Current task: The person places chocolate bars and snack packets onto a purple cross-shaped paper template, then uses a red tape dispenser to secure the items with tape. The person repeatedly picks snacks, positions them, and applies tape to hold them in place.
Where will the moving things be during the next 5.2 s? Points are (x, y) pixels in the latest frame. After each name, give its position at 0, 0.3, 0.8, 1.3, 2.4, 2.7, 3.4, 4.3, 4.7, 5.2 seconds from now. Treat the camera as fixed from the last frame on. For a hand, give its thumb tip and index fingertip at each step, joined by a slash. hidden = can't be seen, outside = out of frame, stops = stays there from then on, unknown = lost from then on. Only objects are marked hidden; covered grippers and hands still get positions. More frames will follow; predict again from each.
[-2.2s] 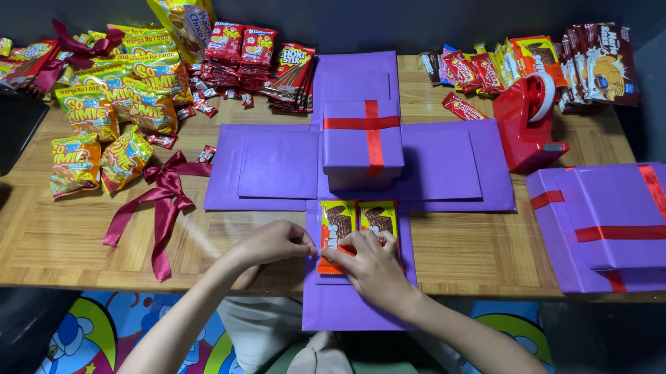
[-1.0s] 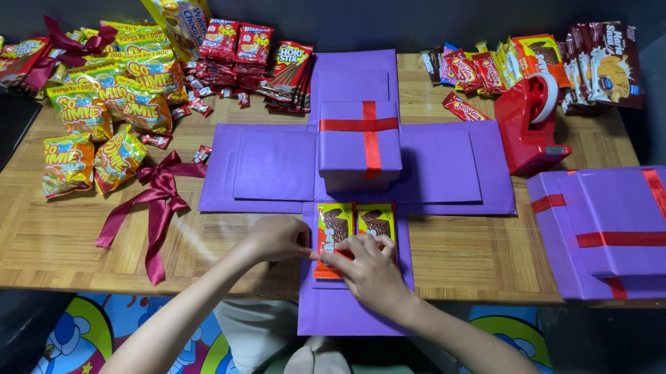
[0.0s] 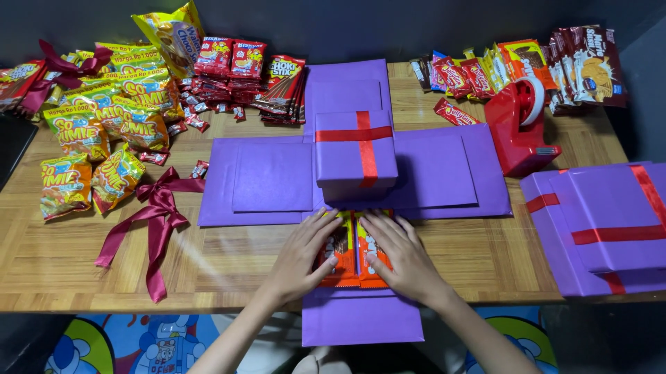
orange and yellow Snaps chocolate bar: (526, 61) (526, 61) (526, 61) (526, 61) (526, 61) (526, 61) (508, 68) (399, 88) (370, 116) (369, 119)
left hand: (337, 259)/(342, 220) (342, 258)/(341, 215) (336, 250)/(344, 214) (339, 256)/(341, 216) (340, 258)/(345, 241) (335, 251)/(341, 235) (324, 244)/(337, 232) (291, 223)/(301, 220) (300, 151)/(310, 144) (336, 139)/(340, 128)
right hand: (366, 257)/(360, 221) (364, 251)/(360, 215) (374, 246)/(363, 214) (368, 251)/(355, 218) (371, 258)/(363, 246) (463, 144)/(456, 139) (496, 85)/(533, 61) (387, 93)/(406, 81) (382, 121)/(385, 109) (372, 134)/(375, 115)

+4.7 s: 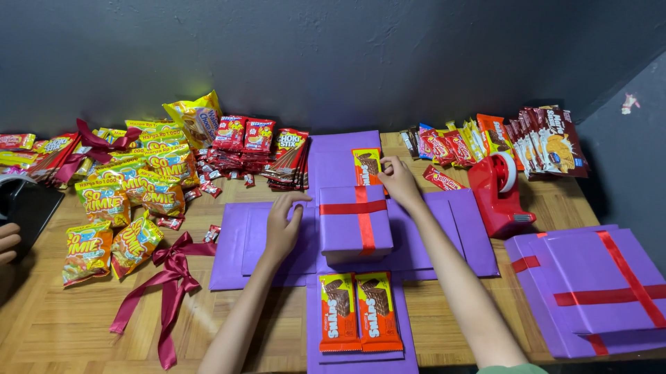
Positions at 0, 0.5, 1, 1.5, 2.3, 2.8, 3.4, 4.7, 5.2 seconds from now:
orange and yellow Snaps chocolate bar: (493, 132) (493, 132) (493, 132) (493, 132) (493, 132) (494, 131) (494, 131) (330, 155) (333, 172)
left hand: (301, 206)/(311, 200) (335, 192)/(339, 182) (334, 190)/(336, 181) (335, 190)/(337, 182) (335, 191)/(337, 184) (334, 190)/(337, 184) (331, 191)/(336, 185) (316, 172)/(313, 164) (330, 187)/(321, 189)
right hand: (379, 174)/(381, 163) (369, 187)/(372, 169) (391, 179)/(392, 163) (379, 182)/(378, 171) (369, 187)/(370, 178) (476, 102)/(476, 94) (482, 146)/(517, 129) (361, 161)/(348, 126) (368, 182)/(365, 172)

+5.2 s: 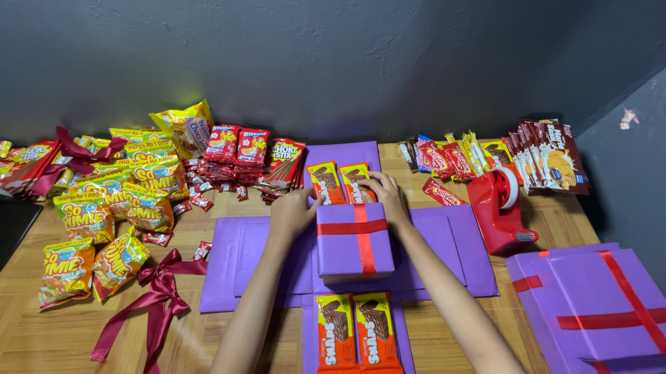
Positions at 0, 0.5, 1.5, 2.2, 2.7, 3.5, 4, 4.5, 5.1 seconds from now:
left hand: (323, 199)/(313, 201) (322, 206)/(325, 190) (323, 201)/(314, 190) (323, 203)/(313, 191) (312, 195)/(311, 183) (326, 207)/(330, 191) stops
right hand: (362, 193)/(359, 183) (359, 195)/(355, 182) (390, 185)/(387, 176) (371, 191)/(370, 183) (385, 185)/(381, 178) (366, 185)/(361, 176) (523, 179)/(511, 171) (530, 228)/(519, 229) (530, 218)/(528, 220)

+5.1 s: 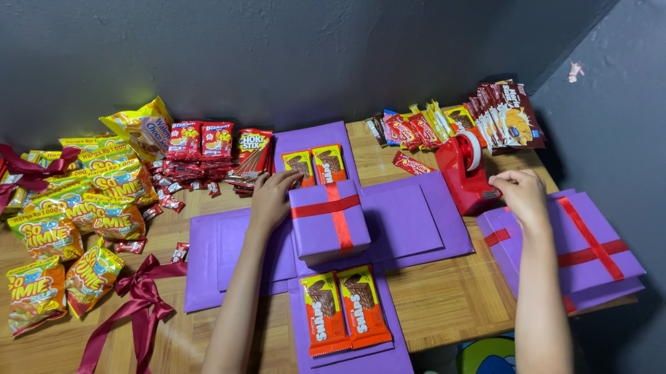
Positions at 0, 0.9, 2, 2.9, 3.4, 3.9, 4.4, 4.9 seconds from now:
strip of clear tape: (486, 179) (497, 202) (294, 152) (311, 156) (314, 158) (308, 151) (307, 156) (309, 163)
left hand: (295, 192)/(302, 175) (296, 194)/(301, 175) (281, 168)/(287, 159) (297, 179)/(296, 175) (306, 173)/(304, 168) (296, 154)/(301, 162) (297, 157)/(301, 164) (299, 166)/(297, 168)
right hand: (494, 179)/(493, 181) (494, 205)/(498, 210) (328, 126)/(293, 140) (326, 132)/(334, 154) (322, 153)/(321, 150) (322, 134)/(319, 147) (316, 156)/(316, 157) (315, 160)/(316, 160)

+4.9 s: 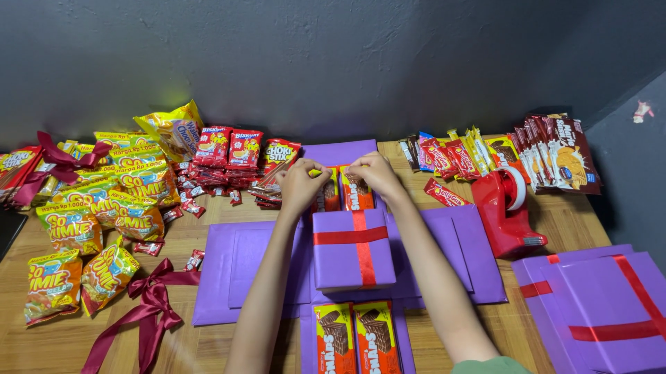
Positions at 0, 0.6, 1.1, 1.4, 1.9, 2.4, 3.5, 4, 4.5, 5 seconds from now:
strip of clear tape: (339, 171) (338, 176) (340, 184) (340, 185) (339, 186) (338, 185) hidden hidden hidden hidden
left hand: (329, 174)/(327, 175) (332, 180)/(327, 185) (333, 184)/(324, 191) (335, 184)/(325, 192) (337, 188)/(324, 189) (336, 186)/(320, 182) (327, 192)/(327, 177) (328, 196)/(327, 179) (330, 192)/(328, 176) (345, 191)/(348, 176)
right hand: (346, 168)/(347, 169) (342, 174)/(350, 180) (343, 183)/(351, 185) (343, 184)/(350, 187) (346, 188)/(358, 185) (341, 188)/(354, 182) (357, 192)/(355, 165) (353, 197)/(352, 167) (356, 192)/(354, 161) (440, 160)/(436, 141)

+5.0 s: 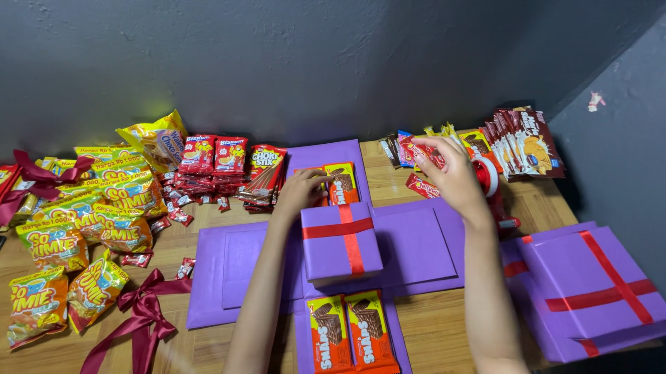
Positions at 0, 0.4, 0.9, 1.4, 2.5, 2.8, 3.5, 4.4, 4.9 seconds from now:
right hand: (415, 157)/(410, 140) (394, 265)/(384, 218) (392, 257)/(379, 215) (396, 262)/(382, 219) (515, 209)/(505, 215) (508, 208)/(507, 216) (513, 206)/(511, 204) (517, 229)/(517, 227) (517, 231)/(518, 232)

